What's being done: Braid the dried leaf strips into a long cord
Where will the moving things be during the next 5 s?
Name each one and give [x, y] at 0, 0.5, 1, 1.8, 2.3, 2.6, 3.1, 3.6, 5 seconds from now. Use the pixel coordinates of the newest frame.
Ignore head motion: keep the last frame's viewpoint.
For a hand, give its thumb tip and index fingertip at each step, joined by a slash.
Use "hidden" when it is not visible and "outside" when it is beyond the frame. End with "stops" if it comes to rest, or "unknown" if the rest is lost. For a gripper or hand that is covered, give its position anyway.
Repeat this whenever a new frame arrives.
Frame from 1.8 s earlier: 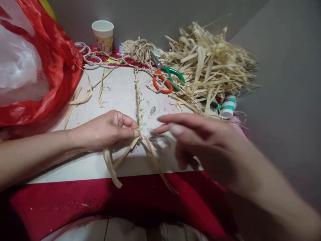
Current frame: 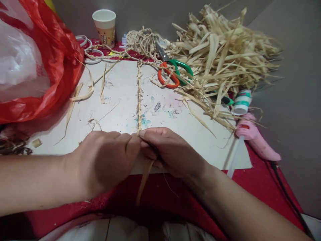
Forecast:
left hand: [130, 146]/[129, 149] [138, 156]/[139, 143] unknown
right hand: [138, 137]/[152, 153] [137, 135]/[150, 156] [139, 132]/[143, 150] [136, 136]/[140, 150] [139, 136]/[139, 149] [143, 135]/[148, 147] [145, 144]/[153, 158] [140, 154]/[141, 161] [185, 84]/[179, 87]

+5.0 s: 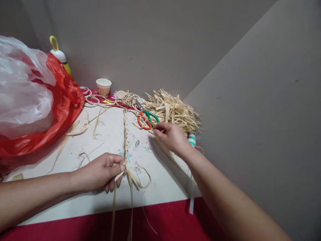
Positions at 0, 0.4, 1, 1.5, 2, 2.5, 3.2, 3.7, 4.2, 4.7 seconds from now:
short dried leaf strip: [171, 157] [162, 146] [156, 167] [133, 198] [152, 185] [162, 151] stops
long dried leaf strip: hidden hidden hidden hidden hidden hidden [154, 139] [146, 147] [154, 177] [135, 198]
right hand: [156, 132]/[153, 133] [163, 145]/[163, 146] [158, 171]/[157, 173] [136, 216]/[139, 224] [153, 198]/[152, 198] [180, 139]/[182, 143] [188, 134]/[187, 137] [152, 146]/[147, 146] [146, 168]/[151, 172] [130, 192]/[133, 199]

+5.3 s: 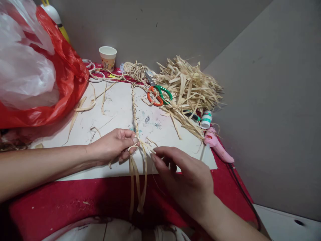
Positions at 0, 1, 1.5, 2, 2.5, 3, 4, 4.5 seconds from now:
long dried leaf strip: [146, 153] [135, 156] [162, 167] [165, 193] [144, 168] [155, 182] [165, 169] [166, 167]
right hand: [153, 158]/[149, 156] [144, 149]/[139, 150] [168, 144]/[170, 145] [151, 170]/[156, 175] [152, 146]/[146, 146] [149, 177]/[148, 175] [138, 143]/[134, 150] [135, 138]/[147, 149]

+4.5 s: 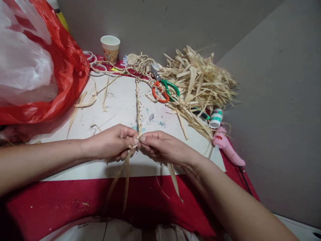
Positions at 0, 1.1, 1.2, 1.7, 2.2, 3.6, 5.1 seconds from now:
long dried leaf strip: [172, 171] [161, 177] [161, 178] [161, 182] [165, 181] [163, 184] hidden
left hand: [142, 141]/[140, 151] [135, 148]/[127, 156] [132, 151]/[127, 156] [136, 156]/[137, 152] [133, 135]/[126, 146] [141, 143]/[138, 152] [147, 139]/[142, 148]
right hand: [138, 138]/[151, 150] [140, 144]/[143, 152] [139, 143]/[146, 152] [137, 138]/[151, 151] [141, 137]/[152, 148] [139, 146]/[141, 152] [165, 140]/[160, 151]

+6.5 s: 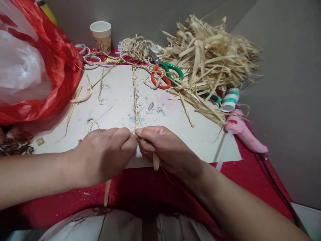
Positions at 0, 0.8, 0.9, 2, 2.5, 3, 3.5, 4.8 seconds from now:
braided leaf cord: [136, 112] [136, 107] [136, 109] [134, 110] [134, 111] [134, 111] [135, 111] [125, 106]
right hand: [135, 132]/[150, 148] [138, 128]/[140, 141] [137, 128]/[139, 140] [137, 135]/[139, 146] [139, 134]/[147, 145] [141, 132]/[149, 146] [145, 134]/[152, 144] [153, 128]/[155, 139]

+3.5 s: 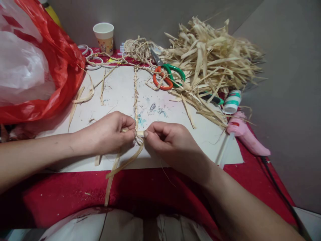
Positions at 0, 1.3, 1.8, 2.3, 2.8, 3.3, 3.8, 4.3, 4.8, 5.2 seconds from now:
braided leaf cord: [136, 112] [127, 107] [120, 102] [130, 110] [134, 112] [138, 111] [138, 111] [138, 112] stops
left hand: [137, 138]/[131, 143] [125, 124]/[118, 131] [118, 121]/[114, 126] [129, 131]/[128, 139] [139, 132]/[136, 140] [145, 134]/[139, 143] [144, 132]/[139, 138] [145, 134]/[139, 139] [141, 135]/[140, 144] [134, 138]/[136, 146]
right hand: [146, 135]/[153, 146] [154, 130]/[156, 140] [129, 134]/[130, 140] [190, 136]/[192, 142] [140, 138]/[140, 149] [140, 139]/[142, 155] [139, 144]/[140, 164] [138, 141]/[139, 146] [137, 139]/[145, 150] [137, 140]/[145, 149]

